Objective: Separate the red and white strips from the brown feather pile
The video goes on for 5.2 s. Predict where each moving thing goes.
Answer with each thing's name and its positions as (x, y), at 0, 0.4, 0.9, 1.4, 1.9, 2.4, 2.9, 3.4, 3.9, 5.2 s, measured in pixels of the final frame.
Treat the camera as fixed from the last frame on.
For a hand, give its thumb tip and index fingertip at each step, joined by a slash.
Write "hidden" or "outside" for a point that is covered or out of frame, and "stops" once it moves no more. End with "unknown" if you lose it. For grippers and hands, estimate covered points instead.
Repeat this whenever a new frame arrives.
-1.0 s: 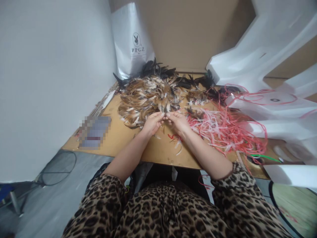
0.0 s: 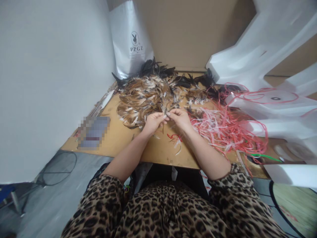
small bunch of brown feathers: (164, 108) (164, 109) (147, 101) (143, 101) (145, 101) (147, 101) (148, 102) (150, 102) (152, 104) (159, 107)
small brown feather: hidden hidden (155, 131) (170, 120) (178, 118) hidden hidden hidden hidden hidden
slender dark brown feather: hidden hidden hidden hidden hidden hidden hidden hidden (168, 111) (164, 105)
left hand: (167, 116)/(167, 118) (166, 117)/(167, 118) (151, 107)/(150, 108) (148, 106)/(148, 107) (150, 107)/(149, 108) (150, 108)/(150, 108) (151, 108)/(151, 109) (153, 109)/(152, 109) (155, 110)/(155, 110) (162, 114)/(162, 115)
right hand: (167, 113)/(169, 115) (167, 114)/(168, 115) (158, 131)/(158, 131) (173, 124)/(174, 125) (182, 120)/(184, 121) (164, 115)/(163, 110) (167, 105)/(171, 108) (174, 110)/(173, 110) (170, 116)/(171, 117) (165, 112)/(167, 113)

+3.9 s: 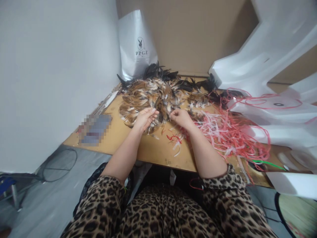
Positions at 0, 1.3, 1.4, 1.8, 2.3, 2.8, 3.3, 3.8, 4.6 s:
small bunch of brown feathers: (153, 104) (160, 108) (160, 108) (163, 107) (157, 106) (159, 108) stops
slender dark brown feather: (168, 112) (165, 105) (165, 105) hidden hidden hidden hidden hidden hidden
left hand: (155, 110)/(155, 111) (162, 115)/(162, 115) (162, 114)/(162, 115) (164, 116)/(164, 116) (160, 111)/(159, 113) (161, 114)/(160, 115) stops
right hand: (170, 117)/(171, 118) (165, 112)/(167, 114) (164, 111)/(168, 114) (164, 112)/(167, 114) (168, 115)/(169, 116) (168, 116)/(168, 117) (170, 111)/(171, 112) (166, 112)/(167, 113) (164, 112)/(165, 114)

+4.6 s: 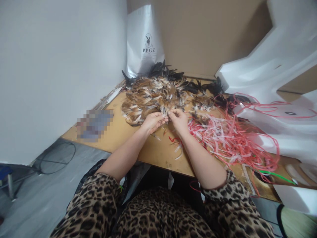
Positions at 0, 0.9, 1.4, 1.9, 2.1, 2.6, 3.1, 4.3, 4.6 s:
right hand: (169, 112)/(170, 115) (168, 112)/(171, 117) (168, 112)/(170, 116) (167, 112)/(170, 117) (167, 112)/(170, 117) (168, 112)/(170, 116) (167, 112)/(169, 115) (165, 118)/(165, 115) (171, 115)/(171, 115)

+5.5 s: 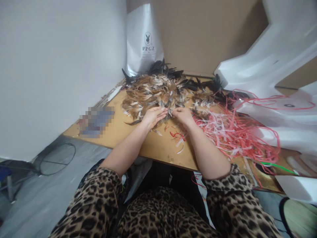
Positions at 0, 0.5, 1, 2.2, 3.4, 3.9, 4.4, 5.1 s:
right hand: (171, 111)/(172, 114) (173, 108)/(176, 110) (171, 107)/(174, 109) (173, 116)/(174, 117) (172, 114)/(171, 115) (170, 120)/(171, 120) (173, 111)/(173, 112) (170, 107)/(170, 108)

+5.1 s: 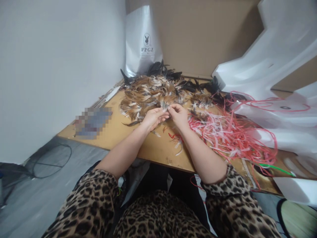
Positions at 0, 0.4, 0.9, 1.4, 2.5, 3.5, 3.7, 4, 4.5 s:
small bunch of brown feathers: (163, 105) (164, 103) (166, 102) (159, 101) (159, 101) (156, 99) (160, 101) (162, 104) (161, 101)
left hand: (167, 110)/(167, 111) (167, 109)/(167, 111) (169, 112)/(169, 114) (162, 106)/(163, 107) (162, 106)/(163, 107) (161, 104)/(160, 106) (163, 106)/(163, 107) (164, 110)/(165, 109) (163, 106)/(162, 108)
right hand: (169, 108)/(168, 109) (168, 106)/(169, 108) (168, 107)/(170, 111) (169, 114)/(170, 116) (171, 108)/(174, 110) (173, 105)/(174, 103) (173, 104)/(173, 103) (170, 108)/(170, 105) (169, 106)/(170, 107)

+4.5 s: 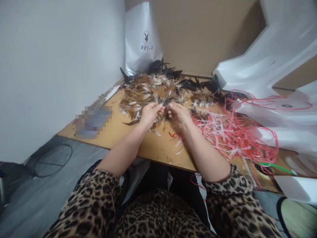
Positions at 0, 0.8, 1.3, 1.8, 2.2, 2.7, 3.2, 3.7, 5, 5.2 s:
small bunch of brown feathers: (161, 100) (164, 103) (161, 101) (161, 101) (161, 101) (161, 101) (163, 105) (163, 103) (166, 105) (166, 105)
left hand: (163, 105)/(162, 107) (167, 109)/(167, 110) (164, 106)/(163, 109) (164, 107)/(163, 109) (164, 107)/(163, 108) (164, 107)/(163, 108) (166, 111)/(166, 111) (165, 108)/(165, 109) (168, 112)/(168, 115) (168, 112)/(167, 115)
right hand: (169, 105)/(170, 106) (168, 106)/(171, 108) (169, 113)/(172, 116) (168, 115)/(170, 118) (167, 116)/(170, 119) (173, 109)/(173, 111) (171, 109)/(171, 111) (171, 104)/(169, 109) (175, 102)/(177, 106) (174, 103)/(176, 106)

